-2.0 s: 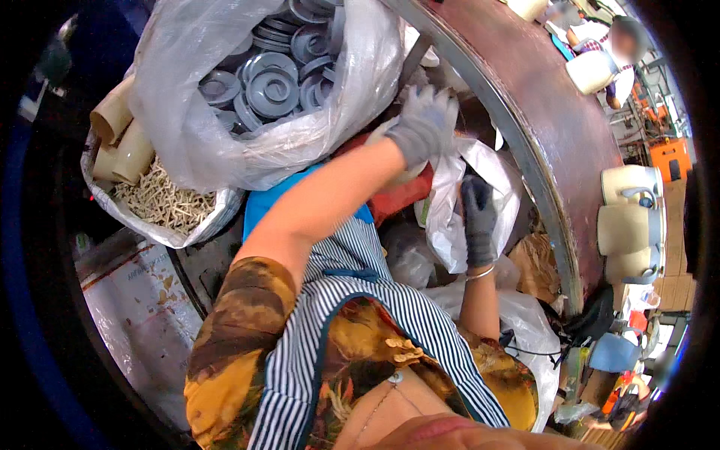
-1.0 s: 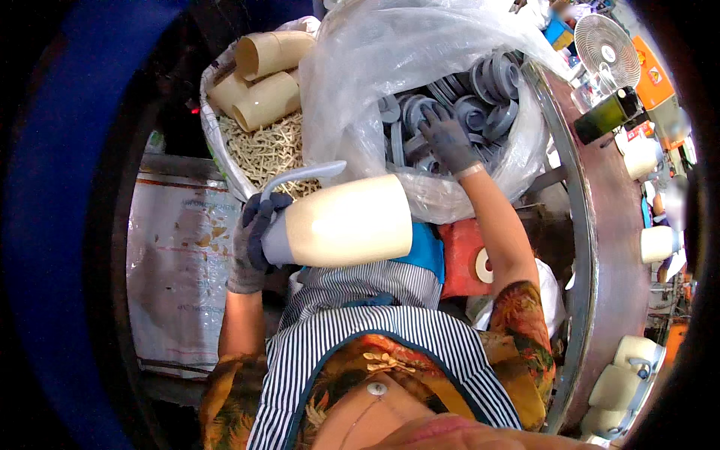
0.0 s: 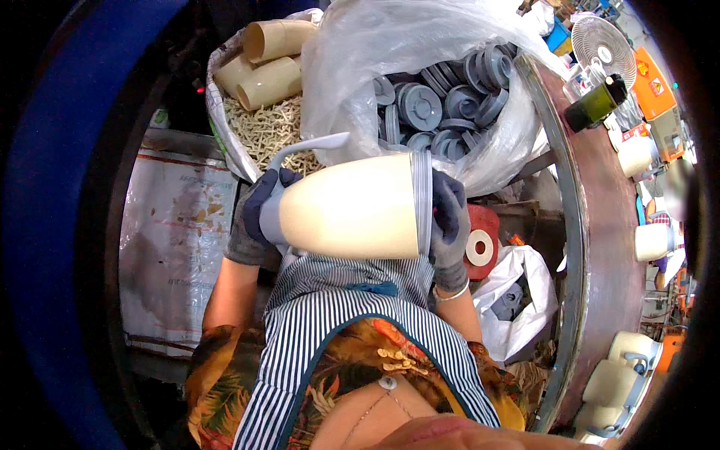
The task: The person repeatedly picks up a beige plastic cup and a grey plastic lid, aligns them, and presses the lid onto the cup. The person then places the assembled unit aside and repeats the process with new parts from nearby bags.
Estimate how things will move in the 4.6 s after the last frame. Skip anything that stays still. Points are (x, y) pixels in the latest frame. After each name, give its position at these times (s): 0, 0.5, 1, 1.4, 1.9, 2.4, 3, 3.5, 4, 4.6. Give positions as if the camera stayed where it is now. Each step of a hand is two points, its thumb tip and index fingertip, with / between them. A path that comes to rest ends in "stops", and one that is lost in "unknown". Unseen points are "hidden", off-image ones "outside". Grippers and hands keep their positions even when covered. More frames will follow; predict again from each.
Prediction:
beige jug with grey handle: (343, 207) (367, 221) (364, 234) (358, 247) (473, 266) (651, 308) hidden hidden hidden hidden
round grey lid: (423, 204) (453, 232) (447, 253) (431, 264) hidden hidden hidden hidden hidden hidden
left hand: (268, 170)/(292, 175) (283, 161)/(301, 161) (289, 162)/(309, 171) (310, 177)/(328, 190) (470, 229)/(514, 174) (444, 280)/(462, 266) (446, 232)/(456, 246) (447, 235)/(458, 249) (449, 240)/(459, 252) (451, 244)/(461, 256)
right hand: (423, 212)/(430, 173) (427, 239)/(442, 208) (427, 267)/(441, 228) (416, 279)/(429, 245) (487, 266)/(514, 240) (637, 303)/(640, 307) (471, 413)/(467, 405) (451, 408)/(458, 408) (471, 401)/(477, 403) (457, 420)/(468, 423)

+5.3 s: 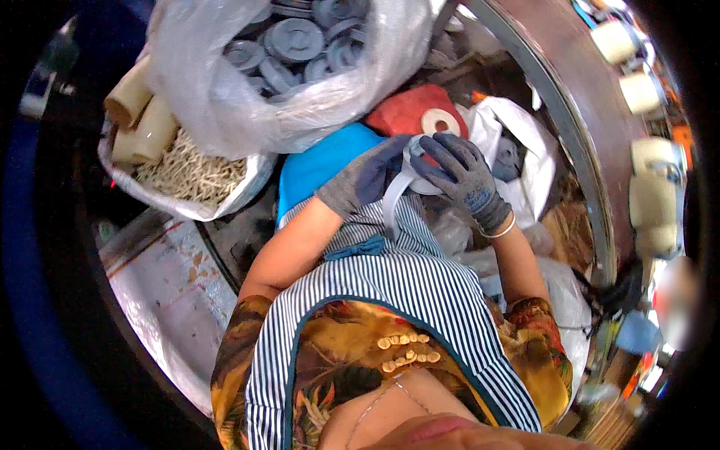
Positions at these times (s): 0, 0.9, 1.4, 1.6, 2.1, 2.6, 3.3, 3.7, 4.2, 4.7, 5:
grey jug top with handle: (414, 166) (438, 109) stops
beige plastic cup: hidden hidden (175, 261) (203, 231) (185, 249) (215, 235) (314, 195) (310, 202) (313, 211) (316, 204) (313, 173)
beige plastic sprue: hidden hidden hidden hidden hidden (173, 225) (284, 170) (291, 181) (299, 195) (197, 153) hidden
left hand: (397, 140)/(420, 139) (269, 179)/(263, 164) (203, 283)/(182, 303) (186, 247)/(163, 255) (186, 264)/(160, 263) (208, 267)/(193, 251) (306, 215)/(313, 183) (309, 225)/(310, 205) (323, 246)/(317, 222) (183, 137)/(200, 131) (285, 176)/(267, 148)
right hand: (438, 184)/(415, 161) (448, 131)/(441, 132) (471, 123)/(471, 115) (471, 130)/(466, 119) (377, 207)/(376, 187) (352, 230)/(354, 153) (330, 222)/(318, 148) (327, 233)/(309, 164) (339, 244)/(316, 177) (340, 236)/(330, 157) (318, 214)/(343, 142)

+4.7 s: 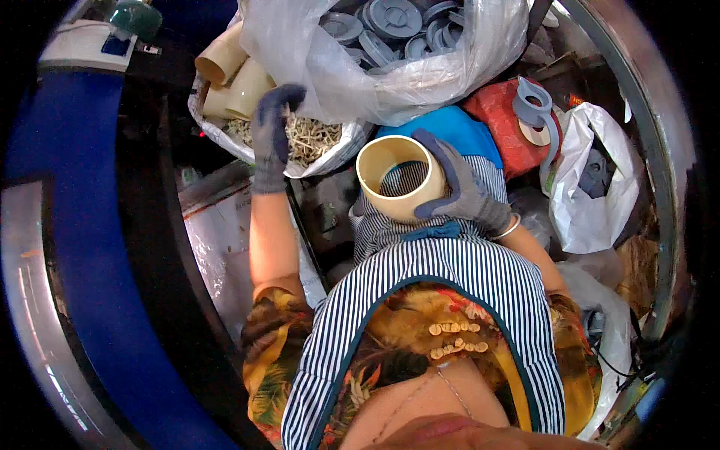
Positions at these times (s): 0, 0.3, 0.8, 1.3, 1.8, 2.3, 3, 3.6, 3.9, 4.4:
grey jug top with handle: (533, 105) (533, 105) (541, 105) (513, 76) (510, 69) (479, 80) (434, 100) (425, 108) (425, 115) (419, 124)
beige plastic cup: (402, 180) (404, 149) (404, 182) (402, 183) (405, 182) (408, 184) (424, 184) (425, 185) (427, 187) (427, 191)
left hand: (276, 96)/(294, 92) (374, 146)/(361, 117) (352, 124)/(392, 120) (349, 125)/(390, 120) (351, 126)/(392, 121) (355, 125)/(395, 121) (402, 138)/(413, 120) (384, 117)/(425, 113) (396, 120)/(411, 107) (411, 133)/(420, 119)
right hand: (419, 217)/(422, 136) (400, 190)/(437, 123) (549, 120)/(549, 115) (550, 78)/(523, 75) (525, 75)/(505, 70) (499, 68)/(468, 68) (498, 88)/(484, 93) (476, 101)/(467, 101) (476, 108)/(471, 103) (467, 127)/(474, 112)

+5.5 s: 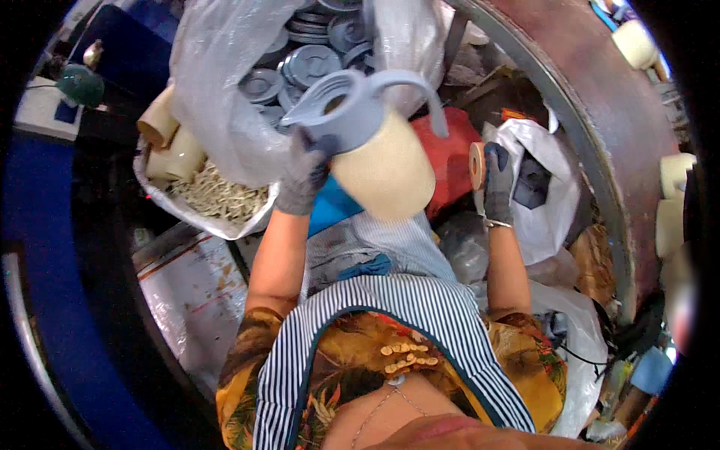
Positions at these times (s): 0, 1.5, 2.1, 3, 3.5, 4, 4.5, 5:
grey jug top with handle: (343, 110) (234, 233) (236, 262) (241, 263) (227, 263) (232, 263) (225, 272) (236, 244)
beige plastic cup: (382, 169) (296, 198) (268, 212) (272, 208) (266, 221) (288, 235) (295, 250) (318, 206)
round grey lid: hidden hidden (302, 99) (308, 100) (317, 172) (350, 200) (371, 219) (399, 175)
flat beige ring: (477, 165) (447, 169) hidden hidden (461, 167) stops
left hand: (335, 138)/(328, 101) (224, 220)/(220, 198) (216, 253)/(216, 240) (215, 248)/(226, 237) (200, 243)/(218, 230) (207, 226)/(227, 222) (201, 233)/(224, 225) (220, 226)/(224, 206)
right hand: (490, 149)/(489, 145) (426, 123)/(429, 102) (309, 91)/(308, 77) (305, 119)/(299, 87) (332, 187)/(301, 144) (360, 238)/(334, 186) (370, 257)/(354, 217) (379, 174)/(372, 152)

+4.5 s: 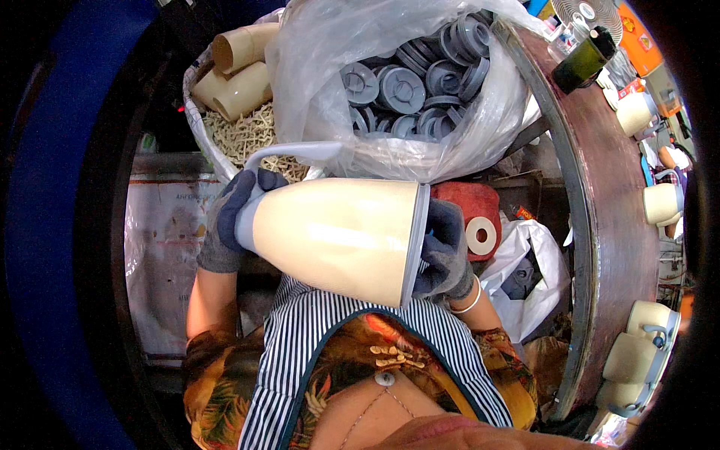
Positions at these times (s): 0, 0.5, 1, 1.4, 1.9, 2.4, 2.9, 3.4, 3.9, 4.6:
grey jug top with handle: (246, 223) (283, 203) hidden hidden hidden hidden hidden hidden hidden hidden
beige plastic cup: (335, 238) (365, 210) (626, 271) hidden hidden hidden hidden hidden hidden hidden
round grey lid: (417, 244) (434, 220) hidden hidden hidden hidden hidden hidden hidden hidden
beige plastic cup: hidden hidden hidden hidden (173, 207) (199, 211) (327, 206) (345, 215) (354, 230) (371, 233)
beige plastic sprue: hidden hidden hidden hidden hidden hidden (325, 194) (314, 188) (304, 182) hidden
left hand: (245, 173)/(270, 179) (283, 178)/(289, 162) (425, 207)/(431, 118) (293, 196)/(289, 178) (189, 205)/(155, 224) (200, 216)/(183, 225) (318, 247)/(303, 206) (359, 229)/(351, 217) (280, 163)/(274, 189) (280, 155)/(276, 134)
right hand: (396, 276)/(408, 236) (420, 210)/(421, 189) (501, 277)/(519, 259) (598, 253)/(608, 243) (470, 215)/(480, 191) (441, 223)/(441, 197) (332, 252)/(370, 187) (336, 254)/(372, 200) (352, 274)/(382, 210) (364, 276)/(411, 210)

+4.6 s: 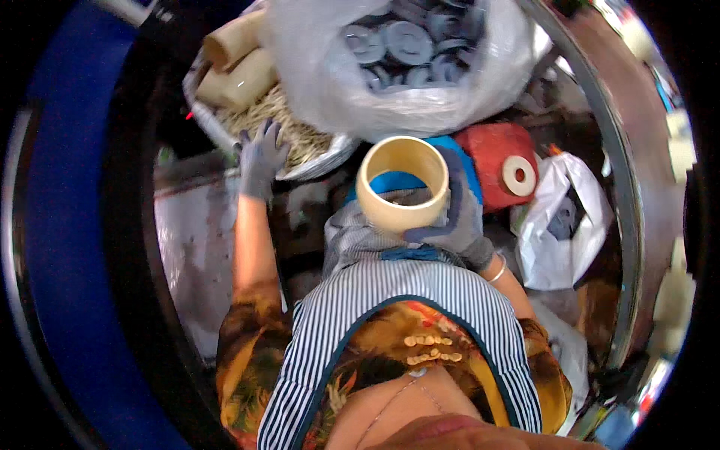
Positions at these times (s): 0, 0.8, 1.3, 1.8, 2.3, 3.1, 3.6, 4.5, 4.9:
beige plastic cup: (403, 187) (374, 200) (370, 200) (374, 200) (411, 208) (397, 215) (393, 218) stops
grey jug top with handle: hidden hidden hidden (514, 332) (525, 197) (407, 142) (401, 144) (396, 152) (389, 154)
left hand: (291, 134)/(281, 115) (363, 119)/(384, 130) (342, 131)/(375, 136) (352, 140)/(373, 137) (405, 160)/(415, 145) (367, 126)/(405, 133) (359, 128)/(397, 138) (385, 148)/(393, 146) (371, 149)/(389, 147)
right hand: (406, 233)/(439, 155) (506, 338)/(514, 331) (479, 359)/(495, 362) (519, 336)/(536, 337) (552, 218)/(554, 189) (441, 131)/(432, 122) (436, 132)/(428, 120) (420, 143)/(415, 128) (420, 149)/(413, 127)

